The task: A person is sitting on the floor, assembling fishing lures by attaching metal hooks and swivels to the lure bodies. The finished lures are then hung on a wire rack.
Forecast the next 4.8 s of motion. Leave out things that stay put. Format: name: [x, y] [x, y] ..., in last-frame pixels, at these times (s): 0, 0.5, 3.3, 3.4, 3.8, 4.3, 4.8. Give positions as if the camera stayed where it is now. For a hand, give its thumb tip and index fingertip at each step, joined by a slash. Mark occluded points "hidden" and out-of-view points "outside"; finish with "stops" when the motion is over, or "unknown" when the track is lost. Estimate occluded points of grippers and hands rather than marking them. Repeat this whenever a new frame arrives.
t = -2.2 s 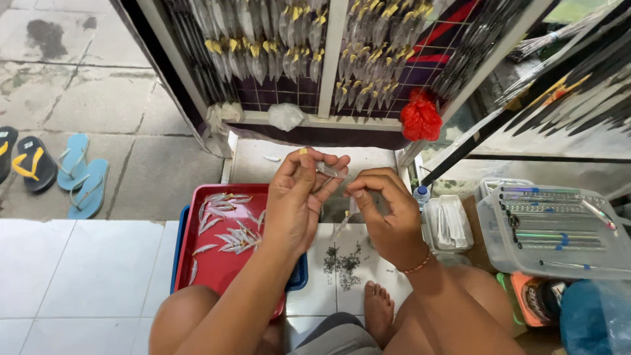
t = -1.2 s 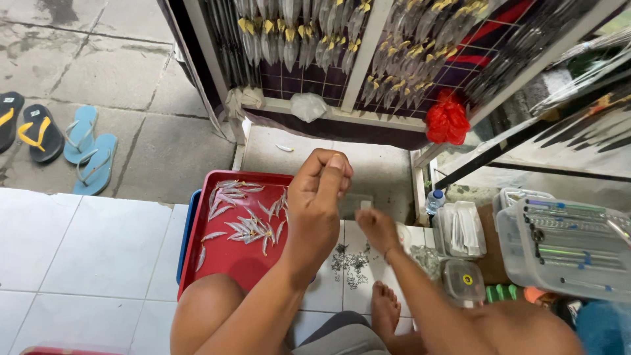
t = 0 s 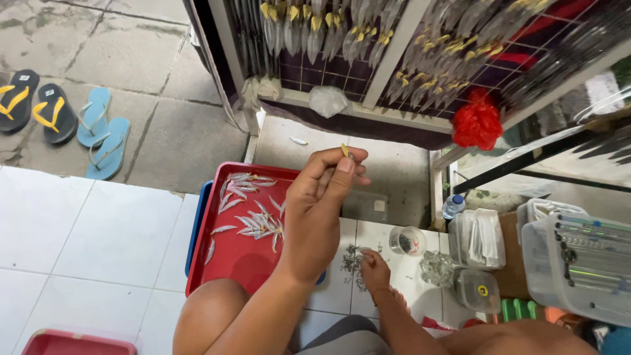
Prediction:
string of translucent lures with yellow tips: [346, 156] [397, 173] outside outside hidden hidden hidden
left hand: [346, 164]/[362, 159] [401, 179]/[400, 166] outside outside [302, 104]/[302, 102] [268, 237]/[270, 222] [276, 239]/[266, 233]
right hand: [368, 260]/[361, 253] [412, 182]/[408, 174] unknown

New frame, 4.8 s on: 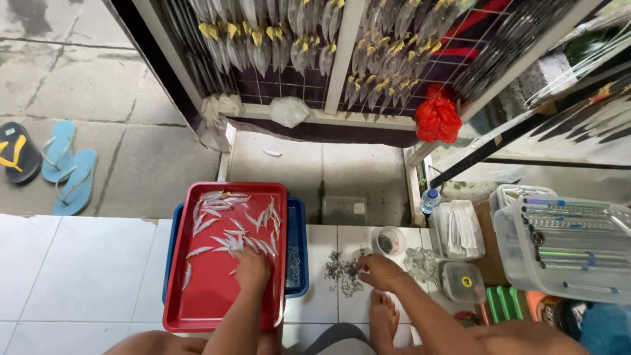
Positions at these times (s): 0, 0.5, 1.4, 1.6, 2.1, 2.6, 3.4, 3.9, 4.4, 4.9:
translucent lure with yellow tip: hidden [277, 183] [293, 207] [318, 216] [349, 223] [352, 230] [401, 210] [379, 216] [359, 225] [350, 222]
translucent lure with yellow tip: hidden hidden hidden hidden hidden hidden [241, 255] [303, 172] [325, 192] [320, 191]
left hand: [257, 256]/[246, 251] [284, 178]/[281, 171] [285, 198]/[308, 203] [316, 211]/[333, 223] [342, 225]/[351, 246] [321, 217]/[336, 225] [244, 269]/[242, 265] [320, 178]/[315, 168] [339, 198]/[337, 184] [333, 195]/[332, 183]
right hand: [358, 275]/[356, 268] [347, 284]/[343, 284] [345, 240]/[347, 240] [358, 189]/[353, 180] [364, 226]/[357, 217] [376, 223]/[365, 220] [419, 198]/[406, 191] [389, 198]/[377, 197] [366, 208]/[365, 216] [363, 207]/[366, 217]

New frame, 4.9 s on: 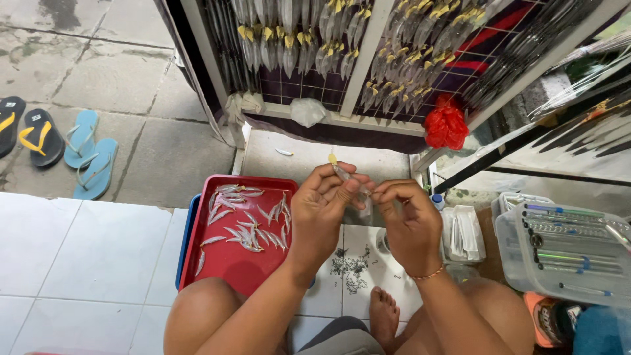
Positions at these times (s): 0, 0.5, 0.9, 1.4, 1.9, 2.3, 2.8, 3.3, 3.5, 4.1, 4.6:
translucent lure with yellow tip: [367, 205] [351, 190] [322, 192] hidden hidden hidden hidden hidden hidden [410, 210] [402, 208]
translucent lure with yellow tip: [343, 175] [335, 166] [313, 154] [317, 157] [314, 160] [314, 162] [357, 184] [367, 193] [377, 193] [427, 198] [416, 195]
left hand: [356, 178]/[353, 169] [347, 173]/[344, 159] [324, 166]/[319, 151] [328, 168]/[324, 155] [326, 171]/[320, 157] [325, 175]/[319, 161] [368, 192]/[362, 177] [377, 198]/[374, 184] [376, 196]/[369, 177] [264, 248]/[276, 225] [269, 267]/[270, 246]
right hand: [380, 192]/[382, 201] [372, 182]/[378, 181] [340, 273]/[340, 268] [351, 269]/[349, 280] [338, 276]/[343, 281] [345, 251]/[352, 258] [368, 180]/[370, 174] [390, 187]/[385, 184] [394, 186]/[391, 185] [444, 189]/[438, 189] [434, 186]/[425, 187]

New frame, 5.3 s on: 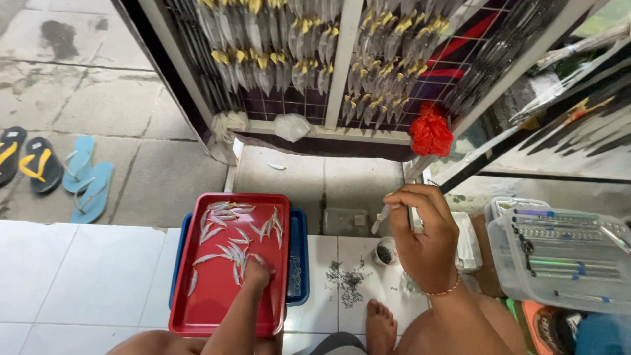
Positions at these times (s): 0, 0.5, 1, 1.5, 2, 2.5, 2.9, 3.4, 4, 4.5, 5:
translucent lure with yellow tip: [376, 227] [358, 226] [361, 223] [337, 237] hidden hidden hidden hidden hidden hidden hidden
translucent lure with yellow tip: [384, 213] [374, 211] [374, 210] [348, 221] [341, 230] hidden hidden hidden hidden hidden hidden
translucent lure with yellow tip: hidden [243, 224] [277, 185] [327, 198] [323, 200] [296, 183] [306, 177] [301, 180] [301, 182] [293, 181] [322, 192]
left hand: [276, 270]/[268, 269] [242, 226]/[253, 234] [272, 182]/[277, 182] [317, 191]/[328, 189] [315, 196]/[329, 194] [301, 187]/[305, 186] [310, 187]/[312, 176] [306, 192]/[304, 182] [306, 194]/[303, 184] [295, 189]/[306, 183] [319, 195]/[324, 192]
right hand: [399, 203]/[388, 200] [389, 198]/[379, 202] [384, 196]/[374, 199] [354, 206]/[351, 203] [346, 218]/[346, 213] [358, 245]/[357, 245] [358, 274]/[359, 275] [362, 273]/[358, 278] [362, 273]/[361, 274] [352, 256]/[354, 258] [327, 186]/[323, 182]

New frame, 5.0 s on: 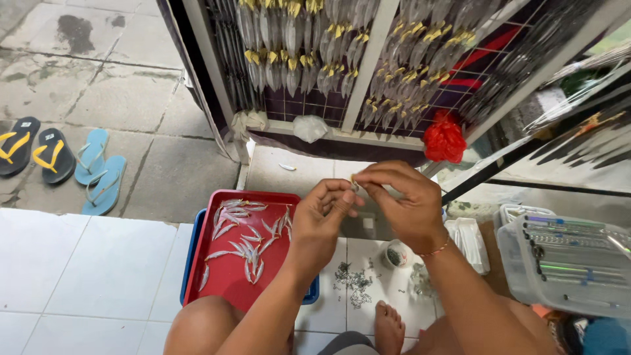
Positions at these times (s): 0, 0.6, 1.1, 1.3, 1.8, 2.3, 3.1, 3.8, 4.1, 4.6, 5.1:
translucent lure with yellow tip: hidden [353, 234] [402, 223] hidden hidden hidden hidden hidden hidden hidden hidden
translucent lure with yellow tip: hidden [363, 227] [410, 214] [408, 216] [394, 223] hidden hidden hidden hidden hidden hidden
translucent lure with yellow tip: [355, 188] [378, 213] [423, 201] [422, 200] [403, 207] [376, 223] hidden hidden hidden hidden hidden
translucent lure with yellow tip: hidden hidden hidden hidden [284, 199] [352, 198] [346, 189] [319, 190] [326, 187] [359, 194] [373, 206]
left hand: [352, 192]/[356, 189] [353, 198]/[353, 192] [257, 263]/[251, 260] [262, 277]/[251, 266] [281, 194]/[294, 204] [331, 185]/[342, 186] [352, 190]/[349, 188] [326, 197]/[324, 193] [333, 195]/[330, 190] [364, 198]/[360, 195] [382, 215]/[376, 209]
right hand: [361, 183]/[359, 179] [391, 200]/[384, 205] [438, 193]/[428, 196] [434, 188]/[427, 191] [413, 189]/[405, 189] [382, 205]/[374, 206] [366, 242]/[369, 248] [369, 281]/[366, 281] [365, 270]/[365, 269] [382, 188]/[381, 178] [378, 211]/[379, 200]

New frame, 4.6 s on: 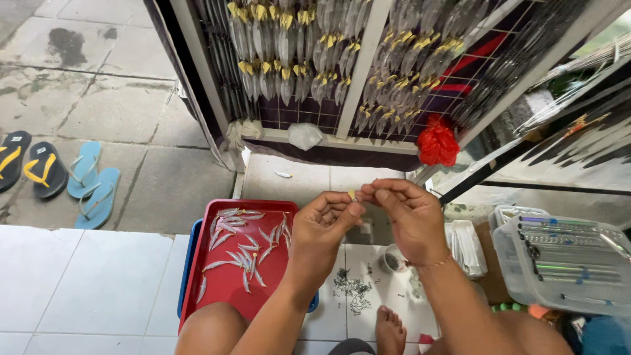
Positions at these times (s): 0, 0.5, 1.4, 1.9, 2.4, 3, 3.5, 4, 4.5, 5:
translucent lure with yellow tip: [355, 199] [370, 211] [402, 210] [413, 206] [397, 213] [371, 230] hidden hidden hidden hidden
translucent lure with yellow tip: hidden hidden hidden [254, 272] [333, 190] [345, 213] [330, 201] stops
left hand: [360, 203]/[357, 201] [379, 220]/[373, 214] [272, 252]/[268, 259] [261, 271]/[263, 276] [335, 196]/[328, 185] [341, 209]/[344, 204] [340, 198]/[345, 196] [334, 200]/[337, 196] stops
right hand: [378, 192]/[376, 183] [374, 215]/[376, 205] [415, 207]/[416, 201] [425, 198]/[424, 194] [404, 199]/[402, 193] [374, 218]/[375, 210] [364, 237]/[363, 237] [381, 287]/[379, 282] [354, 301]/[355, 291] [373, 279]/[369, 274]

